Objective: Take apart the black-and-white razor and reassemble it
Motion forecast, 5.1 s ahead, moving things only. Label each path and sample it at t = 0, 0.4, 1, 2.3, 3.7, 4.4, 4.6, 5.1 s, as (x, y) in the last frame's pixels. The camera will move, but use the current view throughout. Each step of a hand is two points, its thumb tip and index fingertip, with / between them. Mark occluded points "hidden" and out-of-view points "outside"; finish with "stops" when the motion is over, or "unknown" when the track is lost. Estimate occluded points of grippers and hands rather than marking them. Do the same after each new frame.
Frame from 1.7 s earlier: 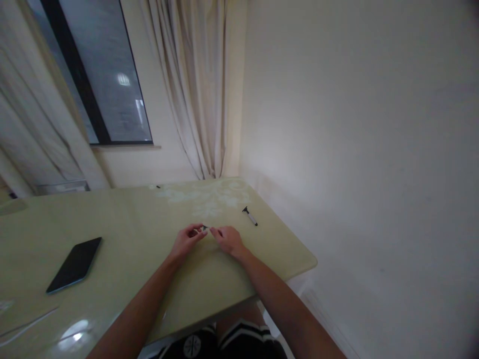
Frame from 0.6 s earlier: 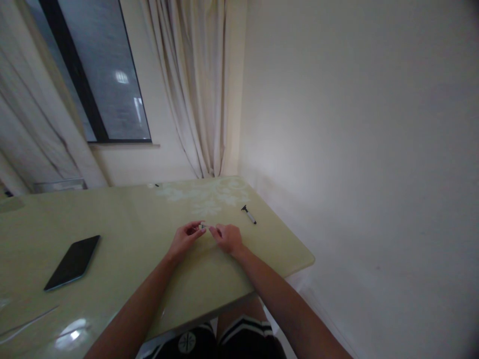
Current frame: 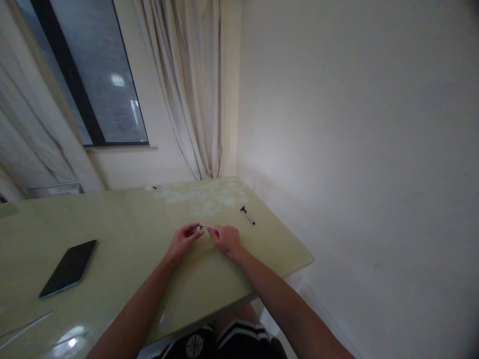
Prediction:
black-and-white razor handle: (249, 216) (249, 216) (249, 216) (249, 216) (249, 216) (243, 216) (236, 215) (203, 222)
white toothbrush with dark bristles: (207, 229) (208, 226) (258, 201) (253, 213) stops
teal razor cartridge: (200, 228) (200, 227) (209, 232) (230, 222) (228, 221) (215, 222) (186, 228) (182, 229)
dark razor cartridge: (242, 208) (242, 208) (242, 208) (242, 208) (242, 208) (237, 210) (228, 208) (199, 214)
left hand: (204, 230)/(202, 224) (203, 230)/(202, 225) (213, 234)/(209, 230) (233, 225)/(229, 222) (231, 224)/(228, 220) (215, 225)/(216, 220) (187, 228)/(185, 226) (182, 230)/(181, 227)
right hand: (209, 227)/(216, 234) (209, 227)/(215, 235) (257, 206)/(254, 202) (244, 216)/(247, 221) (253, 218)/(250, 213) (240, 219)/(241, 219) (236, 220)/(234, 220) (204, 226)/(203, 225)

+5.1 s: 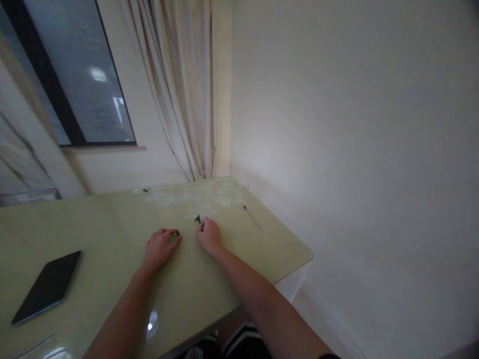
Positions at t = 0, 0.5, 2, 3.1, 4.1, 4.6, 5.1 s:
white toothbrush with dark bristles: (251, 216) (252, 215) (212, 224) stops
left hand: (178, 235)/(177, 232) (178, 234)/(177, 230) (177, 233)/(173, 229) (178, 233)/(177, 231) (170, 229)/(163, 242) stops
right hand: (201, 229)/(200, 228) (257, 217)/(256, 213) (210, 232)/(207, 226) (211, 231)/(209, 226) (218, 222)/(217, 225) stops

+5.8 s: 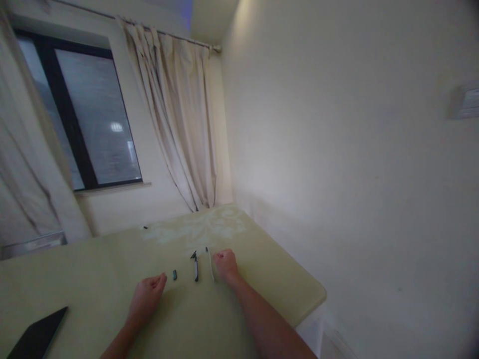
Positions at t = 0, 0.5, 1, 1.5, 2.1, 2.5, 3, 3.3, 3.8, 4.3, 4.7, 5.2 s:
black-and-white razor handle: (197, 268) (197, 268) (197, 268) (196, 268) (220, 263) (218, 274) (219, 271) (221, 263) (220, 265) (238, 249) (253, 237) hidden
dark razor cartridge: (193, 255) (193, 255) (193, 255) (193, 255) (211, 247) (206, 266) (203, 265) (207, 258) (208, 261) (218, 263) (249, 249) hidden
left hand: (169, 274)/(156, 290) (172, 279)/(156, 297) (175, 281)/(163, 300) (202, 273)/(197, 281) (205, 262)/(206, 269) (206, 272)/(209, 261) (203, 270)/(206, 259) (207, 261)/(209, 253) (208, 267)/(209, 257) (221, 266)/(220, 256) (248, 252)/(248, 249) (184, 273)/(180, 263)
right hand: (216, 257)/(220, 264) (210, 265)/(222, 271) (206, 274)/(212, 265) (207, 281)/(209, 273) (215, 255)/(211, 264) (212, 264)/(214, 284) (209, 261)/(215, 280) (215, 254)/(218, 272) (214, 258)/(219, 277) (240, 234)/(232, 251) (256, 232)/(247, 244) unknown

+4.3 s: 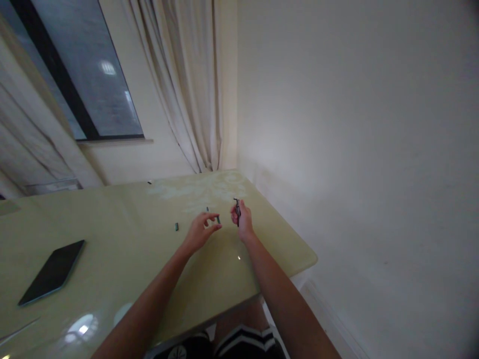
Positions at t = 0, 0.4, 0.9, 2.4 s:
black-and-white razor handle: (238, 211) (254, 202) hidden (220, 226)
teal razor cartridge: (177, 226) (177, 226) (177, 226) (207, 228)
dark razor cartridge: (218, 220) (248, 212) hidden (244, 213)
left hand: (220, 224)/(220, 215) (247, 214)/(247, 212) (186, 224)/(182, 216) (212, 233)/(210, 223)
right hand: (241, 198)/(232, 212) (257, 198)/(247, 208) unknown

